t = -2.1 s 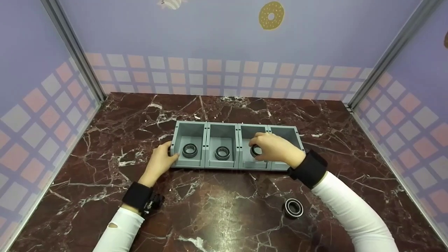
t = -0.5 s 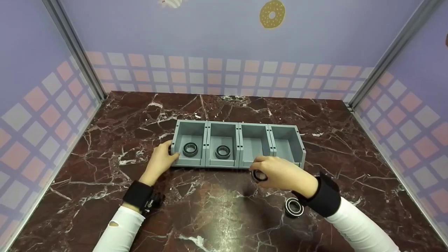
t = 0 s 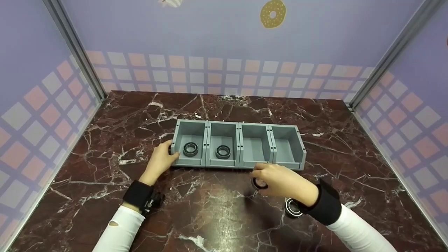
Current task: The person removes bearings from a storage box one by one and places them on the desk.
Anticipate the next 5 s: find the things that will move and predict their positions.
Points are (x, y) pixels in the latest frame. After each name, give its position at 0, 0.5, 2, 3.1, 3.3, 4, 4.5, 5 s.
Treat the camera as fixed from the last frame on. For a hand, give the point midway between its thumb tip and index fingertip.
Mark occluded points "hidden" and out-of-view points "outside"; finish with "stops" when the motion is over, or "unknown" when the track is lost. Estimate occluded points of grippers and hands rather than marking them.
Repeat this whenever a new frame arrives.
black and silver ball bearing: (260, 183) (259, 191) (258, 206) stops
right hand: (257, 184) (256, 192) (253, 205) stops

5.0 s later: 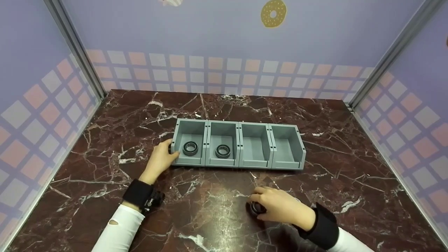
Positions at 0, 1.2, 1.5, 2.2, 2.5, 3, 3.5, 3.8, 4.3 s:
right hand: (252, 207) (275, 178) (283, 171) (295, 155) (299, 150) (300, 144) (296, 140) (294, 139) (292, 141)

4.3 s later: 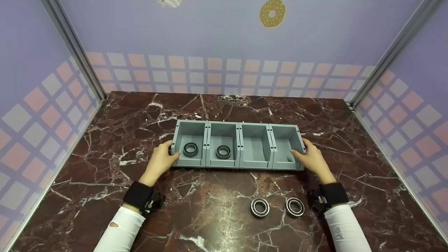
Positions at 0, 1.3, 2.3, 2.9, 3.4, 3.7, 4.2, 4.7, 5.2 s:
left hand: (175, 144) (176, 145) (177, 144) (176, 143) (175, 138) (176, 135) (179, 132) (188, 130) (198, 131)

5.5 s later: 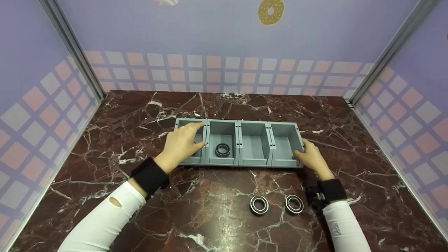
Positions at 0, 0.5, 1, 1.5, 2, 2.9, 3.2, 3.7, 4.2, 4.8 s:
left hand: (203, 130) (214, 133) (224, 138) (227, 139) (229, 142) (227, 148) stops

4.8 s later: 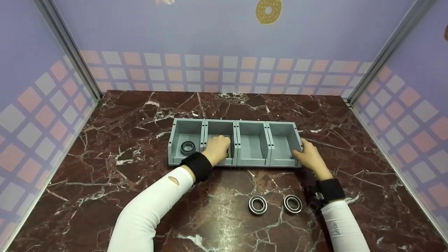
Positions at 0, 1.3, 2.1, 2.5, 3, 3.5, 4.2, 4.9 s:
black and silver ball bearing: (225, 149) (224, 143) (223, 140) (224, 143) (225, 148) (225, 156) (225, 171) (224, 185)
left hand: (223, 148) (223, 143) (223, 143) (223, 146) (224, 151) (226, 158) (226, 172) (224, 187)

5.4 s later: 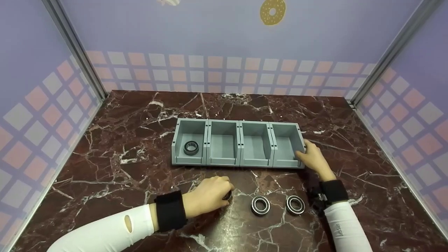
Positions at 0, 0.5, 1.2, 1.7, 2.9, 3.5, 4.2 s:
black and silver ball bearing: (226, 194) (226, 200) (225, 203) stops
left hand: (228, 194) (224, 202) (224, 205) (226, 204) (227, 203) (229, 200) (226, 186)

